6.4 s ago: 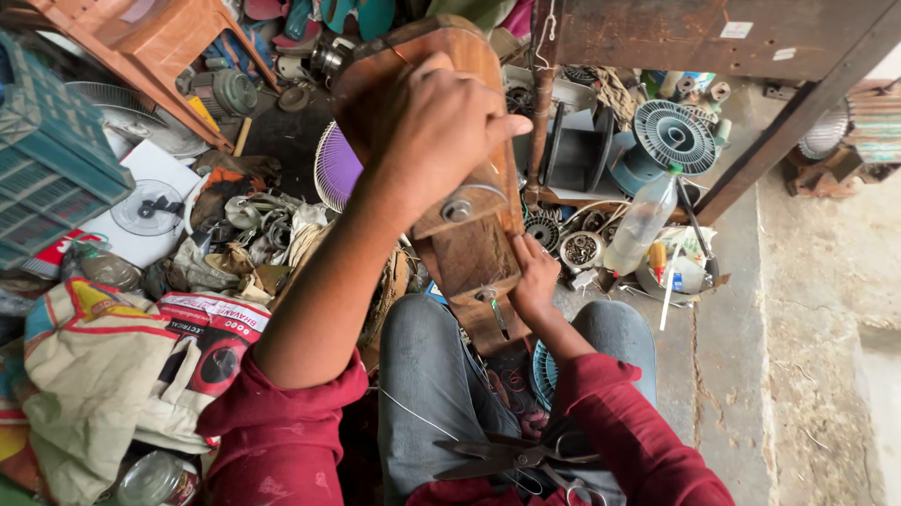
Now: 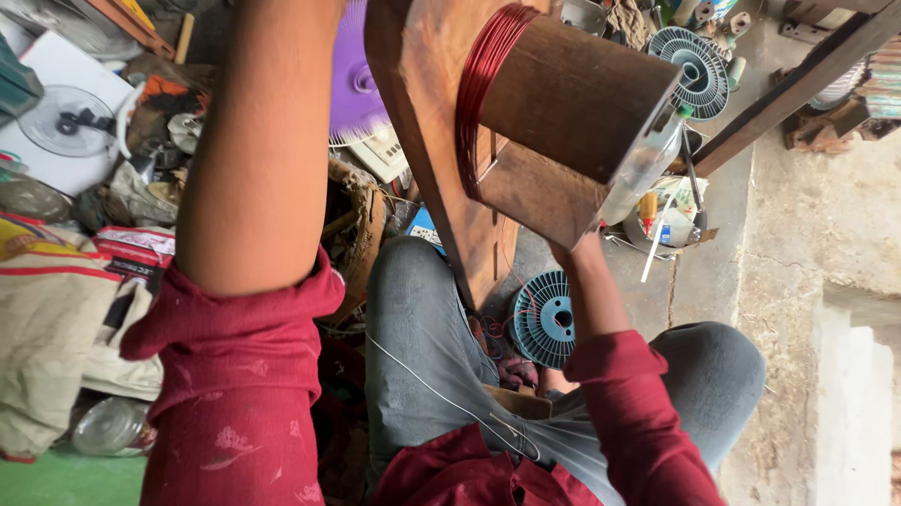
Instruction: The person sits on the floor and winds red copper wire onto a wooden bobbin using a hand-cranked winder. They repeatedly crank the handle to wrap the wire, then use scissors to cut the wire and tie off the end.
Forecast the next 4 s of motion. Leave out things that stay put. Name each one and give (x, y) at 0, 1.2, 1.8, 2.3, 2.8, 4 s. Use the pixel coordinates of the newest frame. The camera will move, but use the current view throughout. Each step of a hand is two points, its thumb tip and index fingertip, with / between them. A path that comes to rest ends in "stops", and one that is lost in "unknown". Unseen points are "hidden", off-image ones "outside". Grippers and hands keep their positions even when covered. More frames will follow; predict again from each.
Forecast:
wooden coil winding form: (500, 126) (503, 147) (503, 154) (506, 154) (504, 162) (559, 116)
red copper wire: (481, 87) (484, 115) (481, 170) (486, 168) (489, 153) (548, 150)
right hand: (537, 200)/(541, 176) (548, 192)/(539, 190) (504, 199)/(505, 188) (525, 227)/(520, 239) (507, 228)/(496, 235) (538, 257)/(525, 242)

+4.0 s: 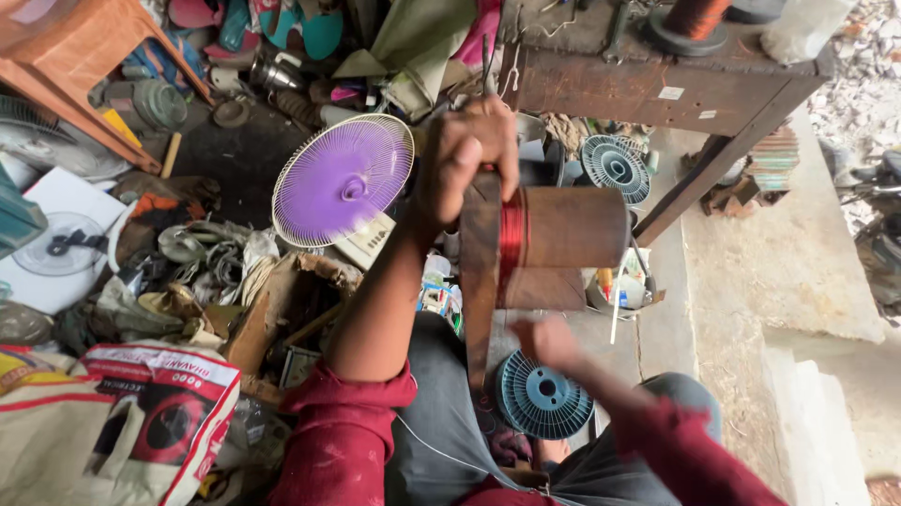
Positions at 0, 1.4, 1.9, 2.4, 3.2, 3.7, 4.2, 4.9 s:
wooden coil winding form: (524, 246) (556, 292) (523, 256) (535, 301) (534, 307) (538, 293) (515, 258) (522, 287)
red copper wire: (512, 236) (533, 282) (506, 249) (515, 292) (517, 296) (522, 285) (505, 242) (517, 269)
left hand: (468, 150)/(496, 196) (499, 239)/(514, 257) (467, 171)/(490, 209) (461, 249)/(495, 262) (478, 260)/(497, 273) (490, 234)/(502, 255) (458, 170)/(478, 202) (460, 216)/(486, 243)
right hand: (515, 331)/(502, 318) (608, 134)/(600, 122) (563, 441)/(553, 432) (528, 268)/(524, 261) (522, 299)/(518, 286) (635, 214)/(624, 190) (543, 462)/(524, 448) (527, 395)/(512, 393)

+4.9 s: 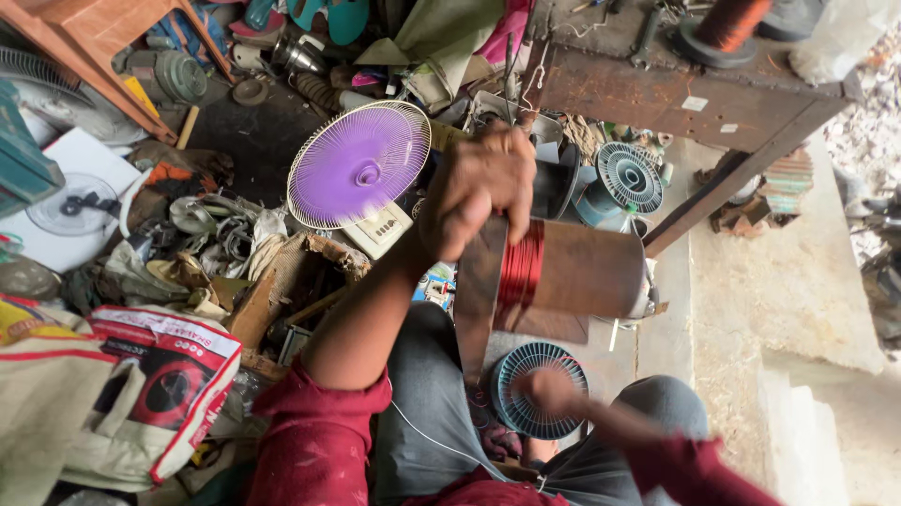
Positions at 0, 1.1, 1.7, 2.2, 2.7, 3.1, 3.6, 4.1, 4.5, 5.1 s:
wooden coil winding form: (535, 278) (554, 277) (533, 266) (561, 344) (552, 271) (557, 336) (542, 280) (531, 287) (546, 281) (534, 273)
red copper wire: (522, 270) (541, 272) (520, 259) (539, 344) (540, 265) (534, 333) (521, 276) (509, 278) (526, 272) (516, 264)
left hand: (483, 201)/(501, 234) (514, 212)/(524, 239) (485, 188)/(496, 224) (524, 322)/(517, 319) (513, 194)/(519, 228) (510, 307)/(510, 314) (492, 217)/(506, 245) (471, 226)/(492, 253) (496, 222)/(509, 242) (477, 194)/(499, 225)
right hand: (522, 395)/(507, 392) (613, 376)/(585, 353) (535, 428)/(526, 423) (607, 197)/(606, 192) (585, 443)/(574, 426) (567, 267)/(548, 256) (600, 357)/(580, 348) (510, 405)/(508, 405) (625, 260)/(593, 247) (521, 449)/(505, 439)

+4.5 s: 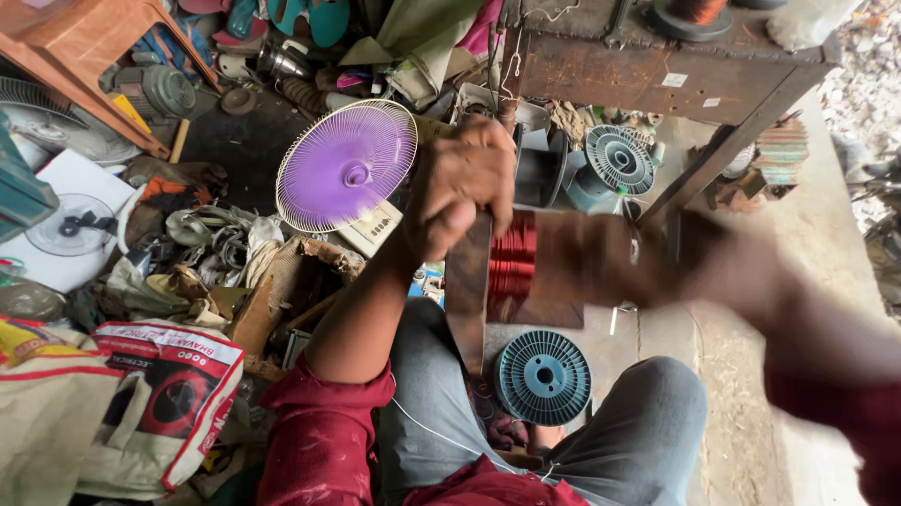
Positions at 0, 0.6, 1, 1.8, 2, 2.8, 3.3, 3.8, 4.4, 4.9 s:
wooden coil winding form: (524, 267) (511, 259) (546, 303) (543, 289) (539, 306) (531, 309) (531, 244) (528, 293) (541, 284) (508, 229)
red copper wire: (512, 260) (508, 253) (536, 296) (536, 288) (537, 311) (535, 307) (525, 236) (532, 294) (531, 279) (503, 223)
left hand: (464, 211)/(488, 231) (443, 185)/(477, 215) (489, 275)/(511, 273) (487, 260)/(506, 263) (466, 281)/(498, 282) (464, 283)/(496, 282) (472, 166)/(497, 198) (478, 260)/(492, 265) (482, 238)/(500, 249) (443, 130)/(473, 171)
right hand: (610, 241)/(576, 231) (524, 436)/(508, 427) (594, 159)/(586, 145) (609, 183)/(619, 168) (556, 252)/(561, 248) (562, 225)/(553, 212) (580, 418)/(574, 416) (525, 318)/(515, 311) (600, 159)/(568, 150) (525, 430)/(507, 424)

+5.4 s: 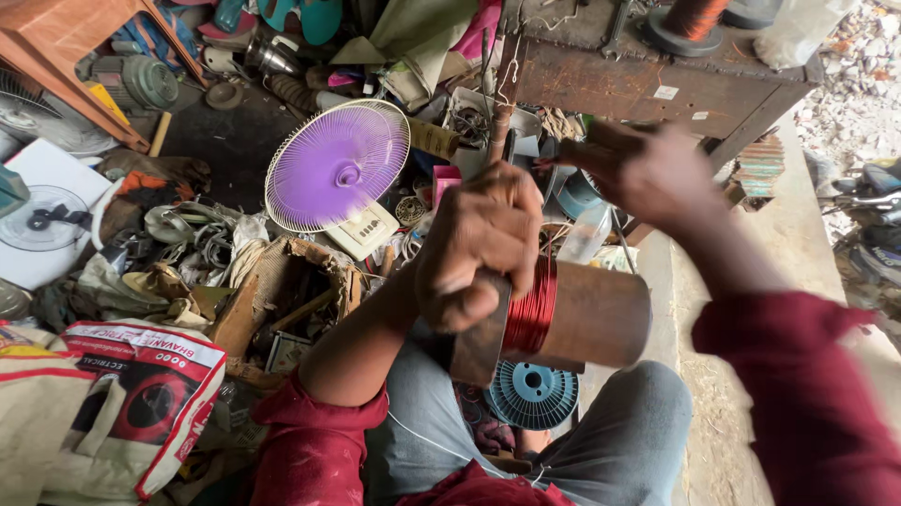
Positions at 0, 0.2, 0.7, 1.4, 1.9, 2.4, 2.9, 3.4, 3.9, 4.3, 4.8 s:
wooden coil winding form: (542, 318) (527, 315) (544, 280) (530, 258) (531, 306) (533, 283) (520, 282) (547, 332) (520, 241) (538, 317) (510, 251)
red copper wire: (531, 309) (519, 307) (538, 272) (518, 248) (520, 298) (518, 274) (510, 268) (532, 324) (508, 229) (519, 308) (496, 244)
left hand: (491, 289)/(502, 290) (466, 282)/(489, 287) (507, 225)/(511, 242) (482, 182)/(495, 210) (472, 270)/(489, 271) (488, 222)/(493, 241) (467, 213)/(484, 235) (493, 308)/(506, 302) (465, 145)/(488, 187) (474, 276)/(498, 281) (440, 163)/(475, 203)
right hand: (591, 181)/(567, 169) (523, 312)/(510, 298) (634, 309)/(619, 290) (575, 446)/(571, 442) (520, 305)/(519, 307) (577, 295)/(571, 281) (513, 410)/(496, 403) (609, 224)/(584, 203) (519, 430)/(516, 429) (593, 207)/(566, 200) (501, 405)/(497, 400)

